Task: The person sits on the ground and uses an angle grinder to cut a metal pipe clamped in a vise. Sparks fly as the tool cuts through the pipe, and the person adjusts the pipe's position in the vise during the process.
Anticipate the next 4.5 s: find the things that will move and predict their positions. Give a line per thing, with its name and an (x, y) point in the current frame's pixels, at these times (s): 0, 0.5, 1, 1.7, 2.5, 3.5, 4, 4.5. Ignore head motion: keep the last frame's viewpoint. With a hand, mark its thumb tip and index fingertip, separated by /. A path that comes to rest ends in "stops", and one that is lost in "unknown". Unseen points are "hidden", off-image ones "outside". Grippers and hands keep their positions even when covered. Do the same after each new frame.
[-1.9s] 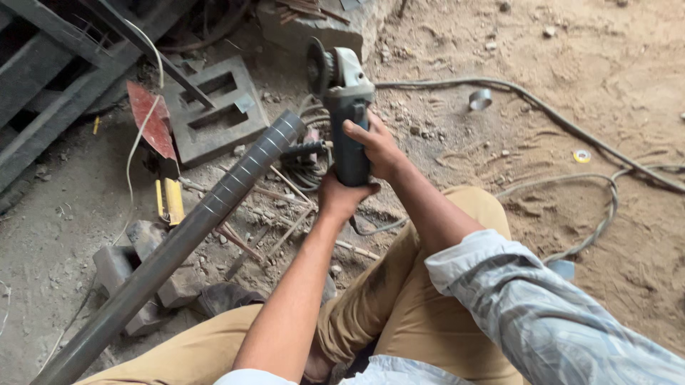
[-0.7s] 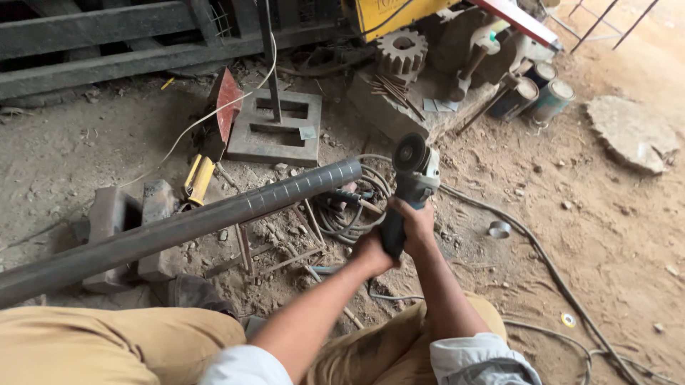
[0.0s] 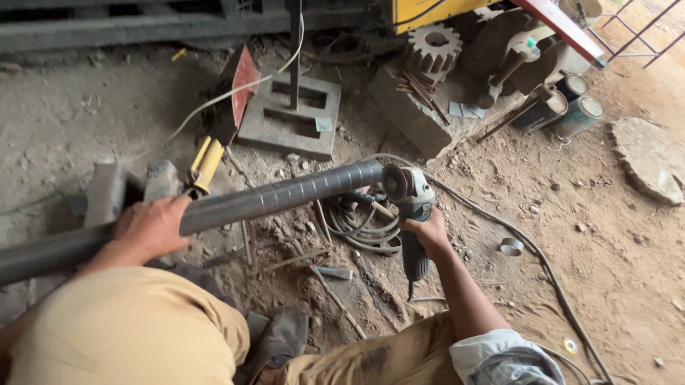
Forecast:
left hand: (189, 239)/(186, 201) (186, 246)/(194, 214) (188, 245)/(192, 211) (194, 236)/(191, 207) (196, 244)/(193, 209) (198, 242)/(191, 204) stops

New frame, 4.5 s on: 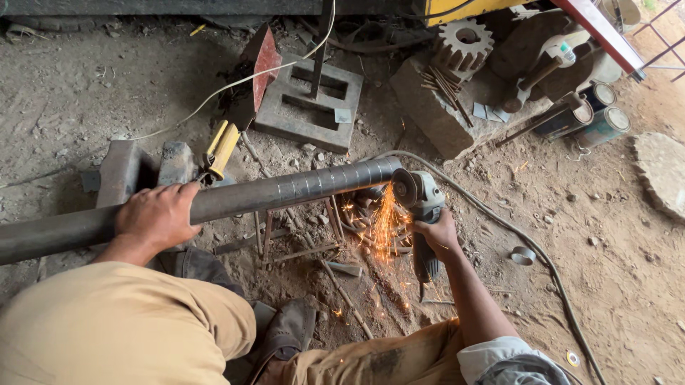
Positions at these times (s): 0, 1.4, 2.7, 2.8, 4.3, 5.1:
long metal pipe with white marks: (200, 205) (204, 212) (196, 205) (196, 206) (205, 203) (214, 203)
left hand: (198, 227)/(192, 187) (193, 238)/(190, 194) (231, 211)/(224, 185) (232, 212)/(225, 186) (234, 215)/(226, 190) (231, 222)/(223, 191)

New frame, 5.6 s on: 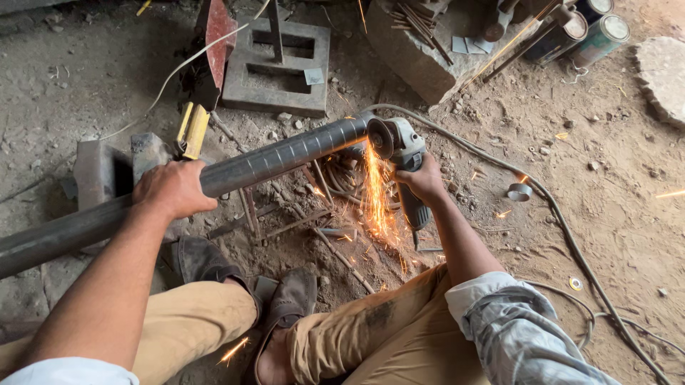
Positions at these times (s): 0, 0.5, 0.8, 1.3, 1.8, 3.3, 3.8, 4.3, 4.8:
angle grinder: (407, 164) (411, 167) (413, 168) (417, 173) (418, 171) (414, 169) stops
long metal pipe with white marks: (186, 188) (179, 196) (173, 198) (176, 196) (176, 199) (184, 196) stops
left hand: (210, 203)/(201, 174) (214, 205)/(205, 175) (217, 204)/(208, 179) (220, 202)/(211, 182) (223, 205)/(211, 178) (231, 200)/(221, 176) (232, 197)/(219, 164) (240, 198)/(230, 173) (213, 211)/(204, 186)

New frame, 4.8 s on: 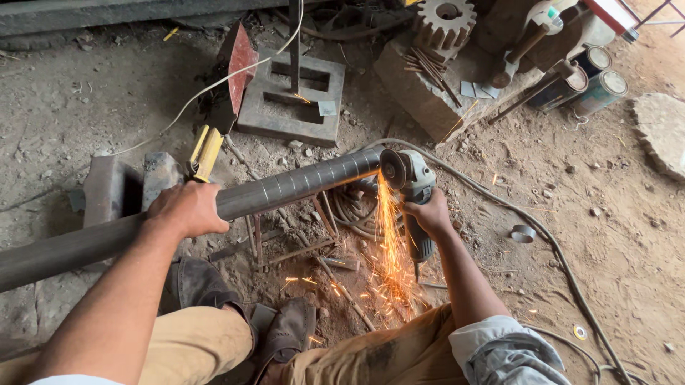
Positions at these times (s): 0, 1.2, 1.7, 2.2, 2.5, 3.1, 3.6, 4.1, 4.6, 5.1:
long metal pipe with white marks: (195, 212) (205, 207) (228, 205) (200, 211) (182, 213) (193, 212) stops
left hand: (221, 226)/(214, 201) (227, 225)/(211, 195) (230, 224)/(216, 190) (223, 217)/(211, 193) (226, 218)/(211, 191) (221, 225)/(211, 197) (224, 223)/(212, 196) (225, 219)/(211, 192) (225, 216)/(214, 184) (221, 222)/(213, 196)

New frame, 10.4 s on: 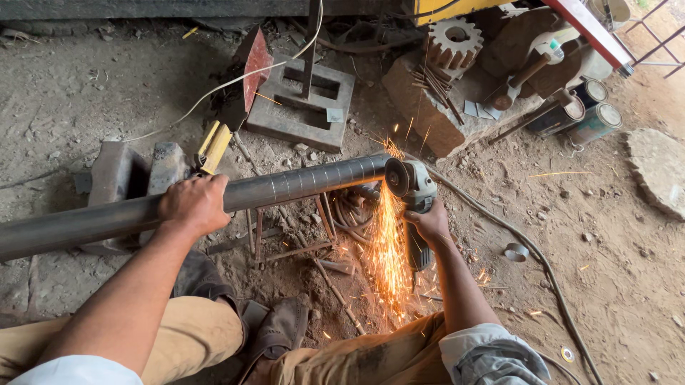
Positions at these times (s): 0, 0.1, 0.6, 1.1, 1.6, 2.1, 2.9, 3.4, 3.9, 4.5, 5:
left hand: (214, 208)/(217, 193) (216, 209)/(217, 192) (221, 215)/(220, 193) (220, 219)/(221, 193) (217, 218)/(220, 199) (228, 217)/(227, 177) (222, 216)/(220, 192) (222, 219)/(223, 199) (223, 207)/(221, 178) (220, 208)/(220, 183) (222, 213)/(219, 189)

